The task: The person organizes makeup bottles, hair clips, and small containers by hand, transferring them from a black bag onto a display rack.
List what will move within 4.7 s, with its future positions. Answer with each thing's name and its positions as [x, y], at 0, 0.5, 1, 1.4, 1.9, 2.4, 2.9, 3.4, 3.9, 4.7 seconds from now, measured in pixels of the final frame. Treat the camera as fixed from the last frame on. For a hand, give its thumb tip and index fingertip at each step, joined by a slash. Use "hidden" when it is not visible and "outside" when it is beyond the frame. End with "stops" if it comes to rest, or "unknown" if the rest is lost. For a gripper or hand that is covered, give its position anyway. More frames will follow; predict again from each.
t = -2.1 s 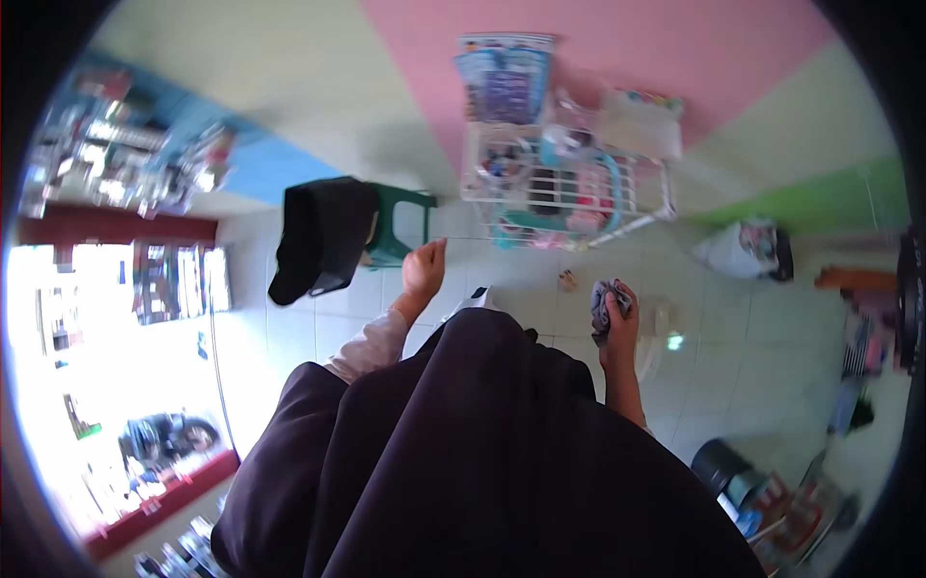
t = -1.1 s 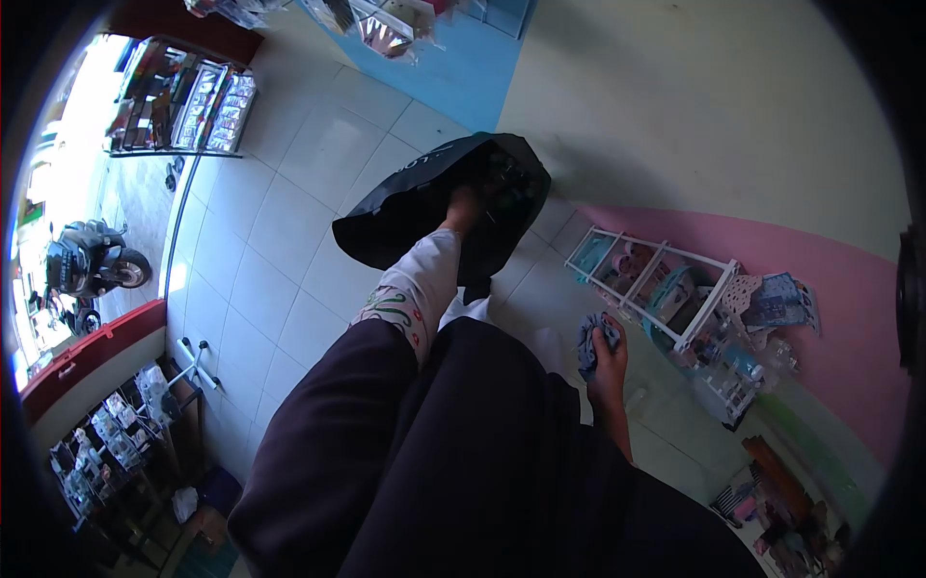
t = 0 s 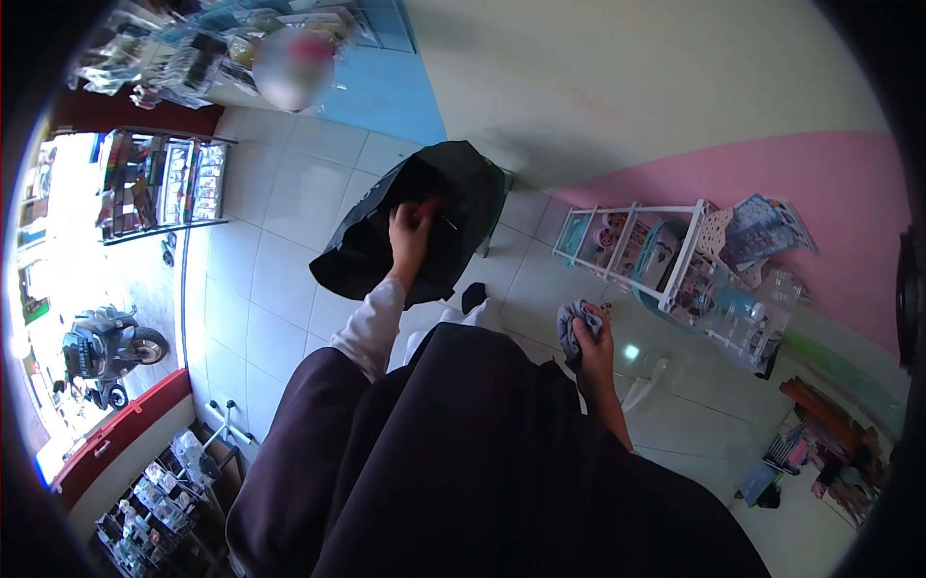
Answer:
gray cloth: [576, 327] [699, 424] [745, 452] [719, 439] [718, 425] [715, 419] [688, 429] [668, 429] [661, 438] [666, 438]
pink case: [430, 207] [665, 387] [723, 443] [705, 416] [704, 400] [705, 400] [697, 395] [680, 340] [676, 278] [679, 279]
left hand: [427, 214]/[415, 207] [671, 392]/[669, 389] [715, 446]/[722, 439] [703, 420]/[703, 419] [709, 392]/[706, 387] [715, 388]/[715, 397] [713, 381]/[712, 381] [694, 324]/[691, 326] [675, 287]/[673, 274] [662, 293]/[669, 281]
right hand: [576, 319]/[580, 305] [681, 430]/[707, 423] [737, 450]/[752, 445] [717, 442]/[730, 436] [715, 424]/[723, 413] [709, 420]/[720, 416] [697, 424]/[696, 415] [674, 427]/[670, 419] stops

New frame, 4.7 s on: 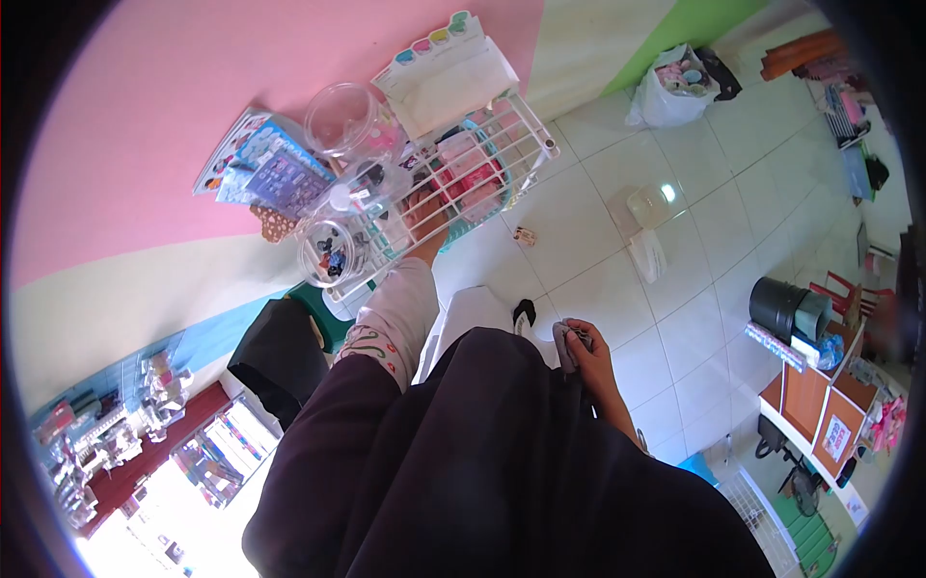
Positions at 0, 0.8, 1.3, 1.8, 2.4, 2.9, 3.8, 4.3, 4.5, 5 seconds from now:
black tote bag: [278, 355] [278, 355] [293, 367] [304, 350] [311, 345] [313, 346] [317, 346] [301, 351] stops
gray cloth: [570, 344] [431, 375] [271, 387] [264, 350] [256, 343] [258, 348] [257, 346] [201, 401] [199, 369] [307, 392]
green hair clip in clear wrapper: hidden hidden hidden hidden hidden hidden hidden [221, 381] [210, 372] [204, 339]
pink hair clip in clear wrapper: hidden hidden hidden hidden hidden hidden hidden [234, 413] [225, 403] [191, 378]
left hand: [444, 217]/[435, 202] [291, 411]/[270, 413] [287, 380]/[272, 362] [283, 355]/[279, 348] [295, 339]/[294, 333] [300, 342]/[297, 336] [288, 346]/[282, 339] [215, 396]/[218, 389] [207, 386]/[209, 379] [201, 374]/[194, 357]
right hand: [569, 334]/[567, 323] [414, 370]/[408, 347] [281, 388]/[248, 376] [268, 352]/[256, 343] [260, 345]/[249, 336] [261, 350]/[250, 340] [261, 349]/[249, 339] [205, 400]/[188, 392] [207, 377]/[189, 366] [306, 401]/[293, 373]

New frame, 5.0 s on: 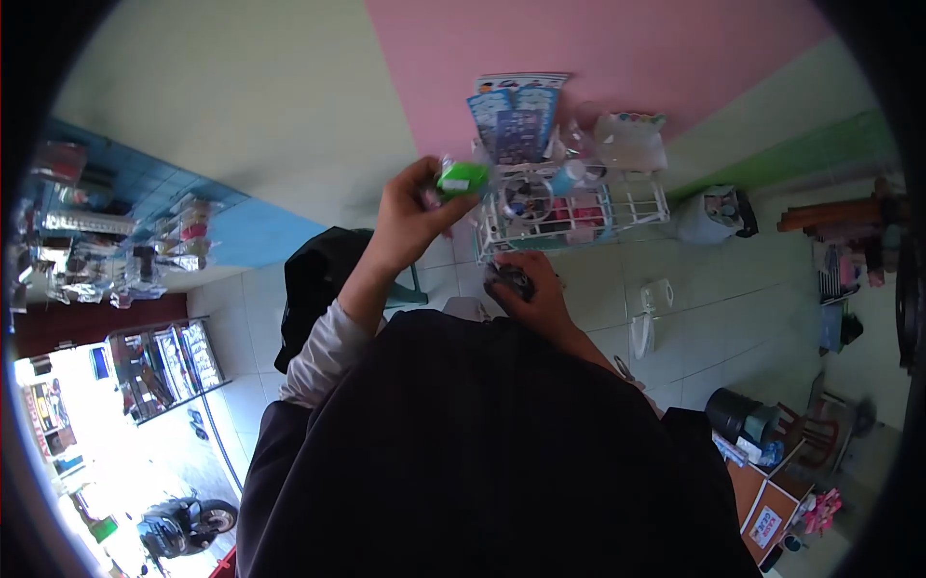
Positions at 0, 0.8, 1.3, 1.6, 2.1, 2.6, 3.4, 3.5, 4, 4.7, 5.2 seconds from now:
gray cloth: [508, 280] [676, 295] [682, 289] [681, 285] [680, 288] [680, 292] [680, 298] [681, 297] [666, 293] [675, 242] hidden
green hair clip in clear wrapper: [463, 178] [609, 127] [605, 117] [613, 111] [609, 158] [609, 158] [609, 158] [609, 158] hidden hidden hidden
pink hair clip in clear wrapper: [431, 197] hidden hidden hidden [608, 119] [609, 122] [585, 135] [594, 136] [619, 149] stops
clear container of small cosmetics: [576, 175] [576, 175] [576, 175] [576, 175] [576, 175] [576, 175] [576, 175] [576, 175] [581, 174] [591, 180] [682, 116]
white cardboard display box: [631, 144] [631, 144] [631, 144] [631, 144] [631, 144] [631, 144] [631, 144] [631, 144] [631, 144] [631, 144] [636, 164]
left hand: [473, 197]/[461, 181] [604, 130]/[599, 109] [598, 122]/[597, 103] [603, 117]/[605, 99] [601, 125]/[603, 108] [609, 101]/[608, 100] [577, 125]/[582, 121] [587, 126]/[592, 118] [586, 191]/[587, 159] [601, 192]/[602, 162] [697, 129]/[697, 103]
right hand: [500, 288]/[503, 258] [669, 303]/[676, 281] [676, 294]/[683, 273] stops

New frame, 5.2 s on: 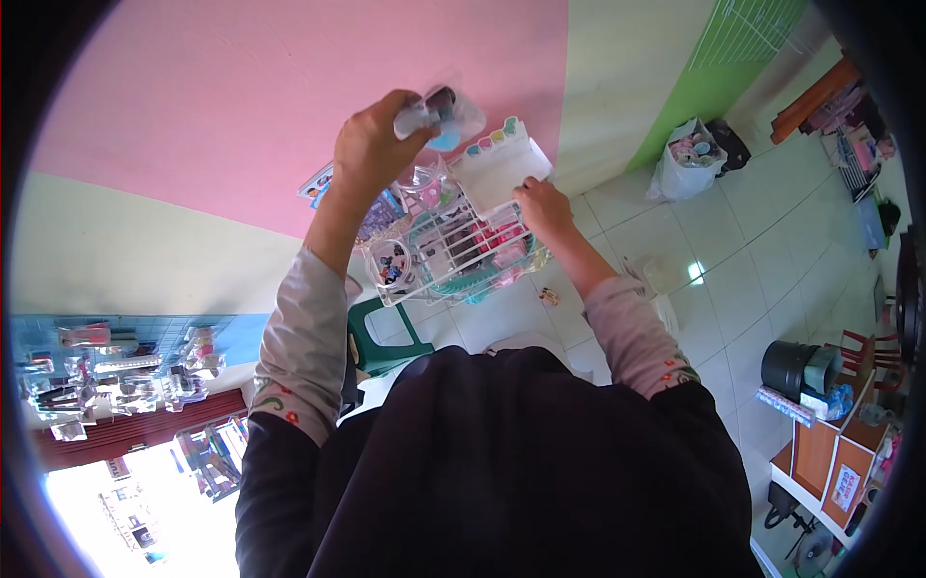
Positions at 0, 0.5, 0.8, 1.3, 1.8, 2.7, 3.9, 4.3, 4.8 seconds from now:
black tote bag: [350, 383] [350, 383] [350, 383] [350, 383] [350, 383] [350, 383] [222, 394] [225, 391] [239, 402]
gray cloth: hidden hidden hidden hidden [537, 244] [484, 292] [380, 330] [390, 338] [408, 353]
clear container of small cosmetics: [446, 116] [482, 132] [480, 132] [475, 143] stops
white cardboard display box: [501, 169] [507, 200] [504, 197] [505, 199] [502, 198] [491, 201] stops
left hand: [435, 129]/[420, 102] [481, 135]/[470, 114] [477, 140]/[466, 120] [464, 139]/[456, 114] [446, 254]/[437, 236] [379, 363]/[374, 367] [276, 410]/[264, 401] [273, 404]/[265, 392] [278, 394]/[259, 380]
right hand: [525, 200]/[520, 199] [524, 236]/[522, 233] [521, 231]/[520, 231] [520, 243]/[520, 230] [532, 241]/[529, 211] [411, 311]/[408, 301] [310, 349]/[303, 335] [321, 355]/[314, 341] [345, 368]/[338, 350]

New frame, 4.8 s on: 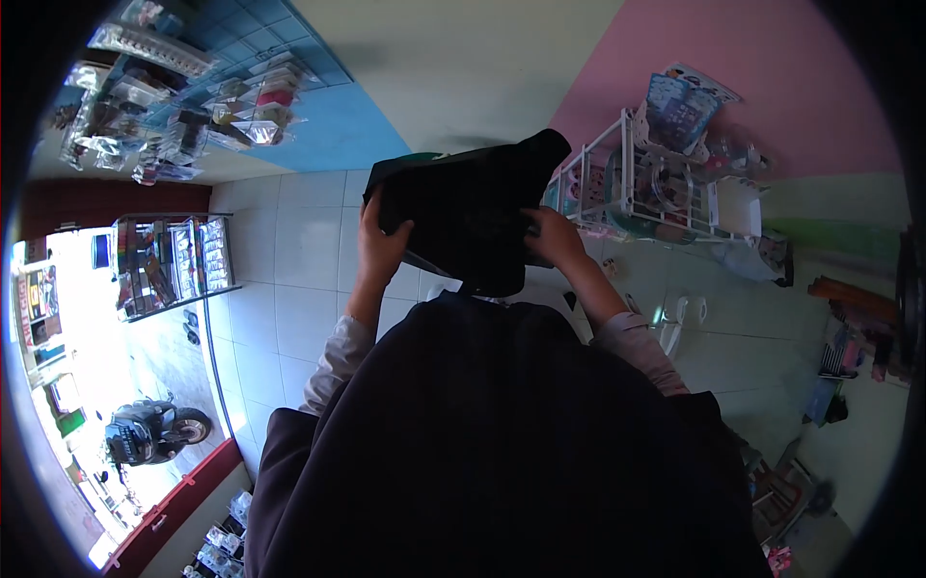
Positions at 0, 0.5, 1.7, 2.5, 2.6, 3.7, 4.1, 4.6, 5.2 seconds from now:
black tote bag: [463, 212] [509, 253] [594, 364] [575, 424] [557, 418] [691, 351] [721, 350] [725, 343] [730, 335]
gray cloth: [535, 251] [578, 285] [680, 195] stops
small yellow-capped bottle: hidden hidden hidden hidden hidden [751, 219] [738, 197] [747, 204] [759, 209]
left hand: [406, 221]/[380, 184] [440, 255]/[401, 217] [574, 402]/[552, 335] [551, 506]/[504, 381] [530, 496]/[475, 367] [695, 402]/[667, 305] [725, 397]/[691, 317] [734, 388]/[703, 307] [740, 377]/[712, 294]
right hand: [529, 239]/[527, 213] [593, 286]/[588, 257] [705, 237]/[713, 226] [542, 324]/[543, 319] [542, 331]/[543, 327] [768, 218]/[762, 220] [746, 212]/[748, 198] [756, 216]/[758, 205] [781, 225]/[782, 210]

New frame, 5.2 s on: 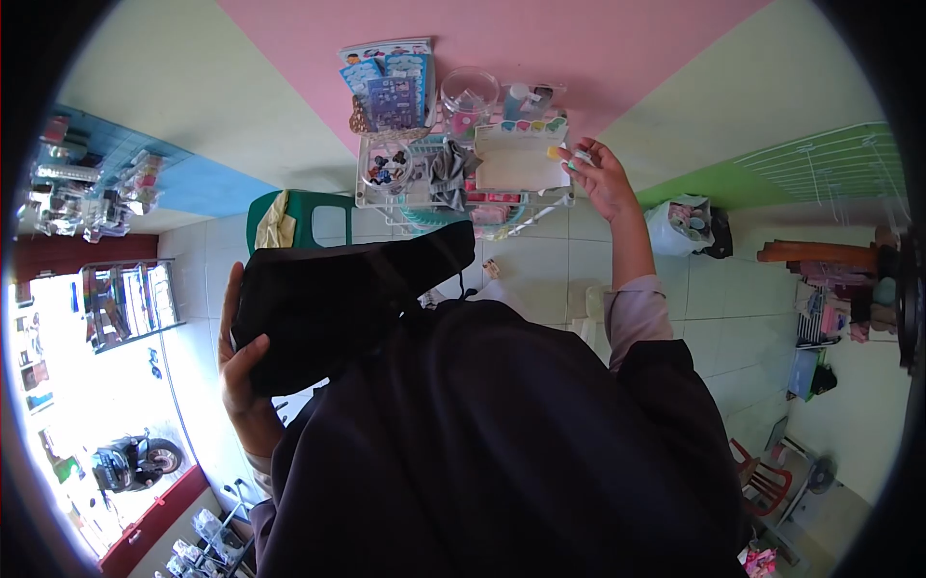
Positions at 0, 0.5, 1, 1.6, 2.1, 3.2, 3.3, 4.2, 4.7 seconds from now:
black tote bag: [336, 306] [333, 306] [321, 309] [319, 303] [286, 329] [223, 354] [214, 352] [190, 203] [233, 231]
small teal-capped bottle: [573, 165] [583, 162] [559, 159] [557, 156] [548, 158] stops
left hand: [264, 344]/[242, 265] [264, 347]/[243, 264] [258, 347]/[236, 270] [258, 339]/[237, 262] [288, 400]/[259, 287] [196, 386]/[185, 313] [185, 383]/[172, 313] [159, 236]/[135, 217] [192, 268]/[162, 264]
right hand: [575, 158]/[581, 141] [567, 169]/[572, 151] [553, 167]/[562, 153] [540, 161]/[549, 146] [368, 293]/[364, 289] [374, 325]/[373, 319] [354, 316]/[354, 310] [353, 240]/[344, 239] [346, 234]/[341, 234]

